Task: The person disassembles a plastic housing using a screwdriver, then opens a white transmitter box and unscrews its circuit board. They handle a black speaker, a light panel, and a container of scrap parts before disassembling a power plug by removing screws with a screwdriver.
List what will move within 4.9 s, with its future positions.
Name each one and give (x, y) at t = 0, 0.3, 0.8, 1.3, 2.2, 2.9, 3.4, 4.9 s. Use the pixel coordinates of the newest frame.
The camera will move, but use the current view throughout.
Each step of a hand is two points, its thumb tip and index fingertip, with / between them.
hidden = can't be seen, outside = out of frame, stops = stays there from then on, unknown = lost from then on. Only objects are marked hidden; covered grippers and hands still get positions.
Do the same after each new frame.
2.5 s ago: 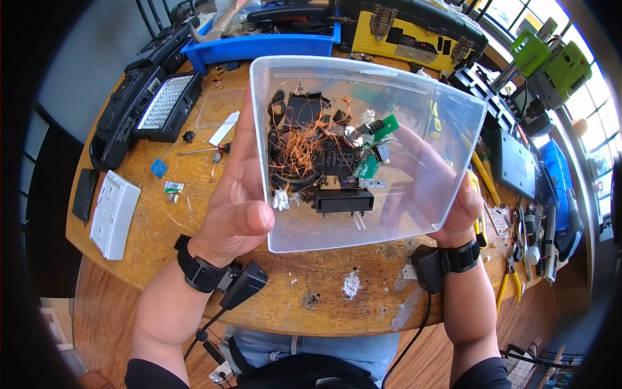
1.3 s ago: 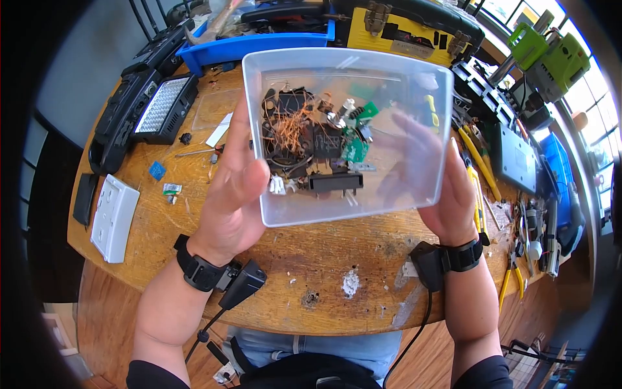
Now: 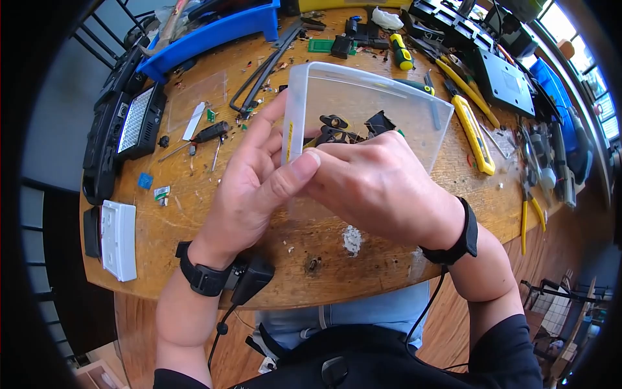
clear plastic container of scrap parts: (362, 131) (355, 126) (345, 123) (340, 121) (334, 123) (258, 71) (179, 82) (196, 73)
small white plastic scrap: hidden hidden (392, 122) (378, 111) hidden hidden hidden hidden
left hand: (312, 156)/(293, 95) (301, 149)/(290, 92) (279, 124)/(274, 85) (276, 119)/(274, 88) (272, 117)/(272, 89) (171, 93)/(212, 78) (134, 89)/(150, 86) (155, 89)/(173, 100)
right hand: (326, 188)/(328, 178) (323, 174)/(327, 146) (417, 127)/(392, 108) (395, 103)/(383, 91) (396, 71)/(381, 62) (436, 48)/(412, 56) (430, 50)/(406, 63) (434, 48)/(407, 68)

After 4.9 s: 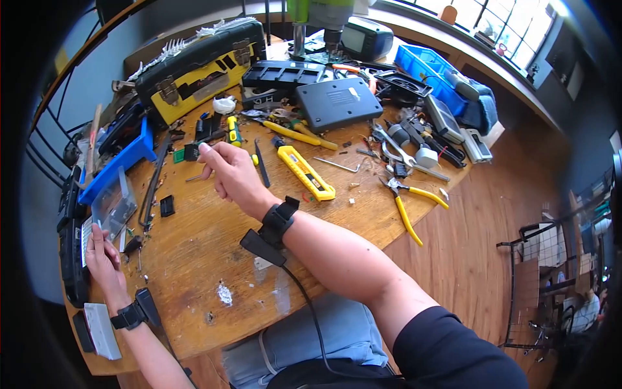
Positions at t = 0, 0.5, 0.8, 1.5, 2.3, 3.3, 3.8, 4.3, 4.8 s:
white power plug with red and yellow wires: (426, 158) (426, 158) (426, 158) (422, 156) hidden (135, 242) (157, 235) (146, 234) (143, 242)
long screwdriver with dark green and yellow handle: (222, 171) (222, 171) (222, 171) (222, 171) (222, 171) (217, 171) (218, 170) (199, 174) (208, 181)
left hand: (91, 227)/(102, 231) (100, 230)/(107, 222) (97, 231)/(109, 228) (97, 235)/(105, 219) (95, 236)/(106, 218) (112, 234)/(137, 220) (138, 231)/(157, 211) (129, 238)/(147, 209) (127, 254)/(145, 207)
right hand: (204, 145)/(203, 165) (203, 153)/(201, 162) (227, 115)/(226, 125) (410, 150)/(432, 147) (392, 65)/(397, 66) (220, 181)/(232, 157) (236, 174)/(237, 160) (214, 153)/(205, 160) (223, 150)/(201, 159)

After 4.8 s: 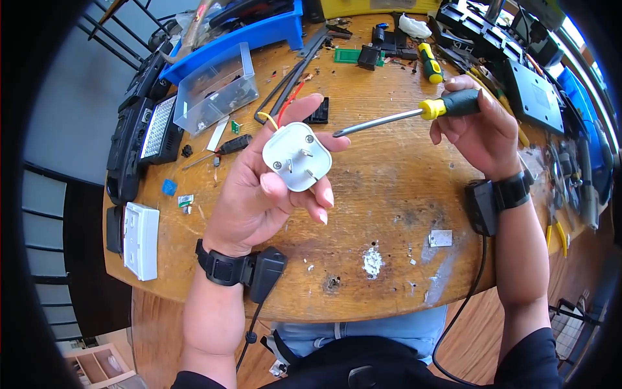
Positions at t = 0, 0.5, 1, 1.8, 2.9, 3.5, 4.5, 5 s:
white power plug with red and yellow wires: (296, 157) (301, 160) (297, 154) (300, 161) (312, 182) (344, 199) (337, 209) (345, 219)
long screwdriver with dark green and yellow handle: (430, 110) (425, 115) (426, 114) (428, 111) (390, 102) stops
left hand: (271, 179)/(306, 99) (293, 198)/(315, 110) (316, 190)/(306, 98) (324, 207)/(311, 113) (324, 223)/(327, 136) (354, 210)/(363, 182) (320, 179)/(362, 201) (338, 194)/(367, 219)
right hand: (487, 89)/(440, 77) (493, 94)/(438, 79) (496, 95)/(439, 77) (494, 94)/(440, 78) (434, 93)/(427, 107) (416, 148)/(392, 127) (415, 176)/(391, 157) (412, 200)/(405, 194)

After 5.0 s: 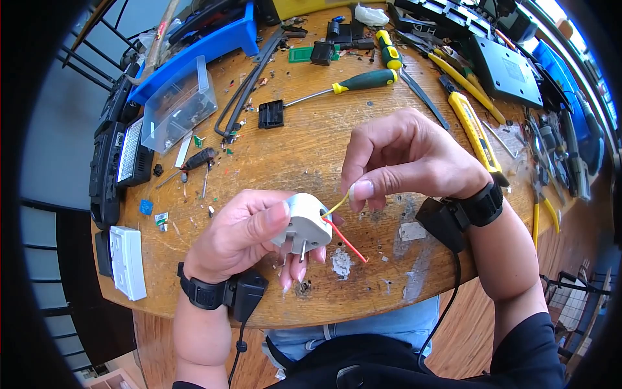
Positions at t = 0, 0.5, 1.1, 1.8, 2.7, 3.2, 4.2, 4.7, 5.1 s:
white power plug with red and yellow wires: (302, 223) (285, 194) (291, 203) (286, 192) (289, 202) (286, 187) (270, 170) (258, 166) (262, 168)
left hand: (271, 202)/(323, 221) (295, 220)/(301, 156) (284, 213)/(312, 177) (271, 188)/(303, 181) (271, 193)/(307, 193) (269, 185)/(304, 171) (243, 174)/(287, 145) (223, 168)/(277, 146) (217, 163)/(277, 144)
right hand: (357, 198)/(353, 191) (364, 168)/(365, 185) (356, 185)/(321, 151) (345, 160)/(359, 179) (347, 179)/(346, 178) (348, 156)/(365, 178) (347, 165)/(350, 169) (356, 126)/(358, 153) (347, 180)/(331, 146)

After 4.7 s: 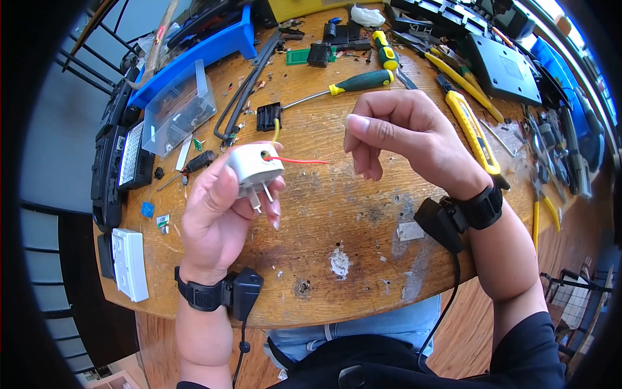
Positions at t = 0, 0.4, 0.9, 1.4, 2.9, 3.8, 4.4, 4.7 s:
white power plug with red and yellow wires: (255, 168) (258, 170) (274, 177) (278, 180) (277, 175) (294, 209) (293, 207) (284, 200)
left hand: (220, 171)/(273, 148) (214, 166)/(274, 147) (248, 182)/(290, 154) (256, 186)/(286, 150) (258, 193)/(283, 145) (256, 211)/(315, 200) (249, 204)/(315, 198) (240, 197)/(312, 190)
right hand: (349, 128)/(353, 154) (341, 182)/(325, 148) (344, 153)/(349, 161) (349, 150)/(365, 177) (344, 133)/(354, 151) (345, 133)/(374, 165) (346, 123)/(377, 167) (391, 60)/(389, 90)

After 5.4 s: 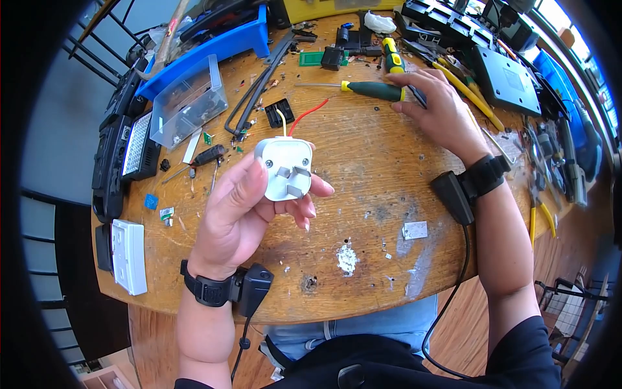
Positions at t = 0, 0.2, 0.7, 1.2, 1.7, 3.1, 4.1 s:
white power plug with red and yellow wires: (284, 168) (282, 167) (271, 152) (254, 141) (257, 145) (258, 147) (259, 152)
long screwdriver with dark green and yellow handle: (347, 87) (344, 82) (363, 80) (364, 83) (361, 82) (357, 96) (364, 93)
left hand: (249, 153)/(301, 144) (251, 155)/(300, 142) (268, 175)/(276, 119) (245, 166)/(257, 106) (255, 173)/(255, 105) (268, 174)/(250, 117) (260, 176)/(250, 123)
right hand: (398, 101)/(395, 75) (397, 99)/(397, 81) (446, 59)/(423, 69) (454, 61)/(422, 59) (452, 61)/(425, 68) (431, 59)/(389, 68) (426, 72)/(396, 57)

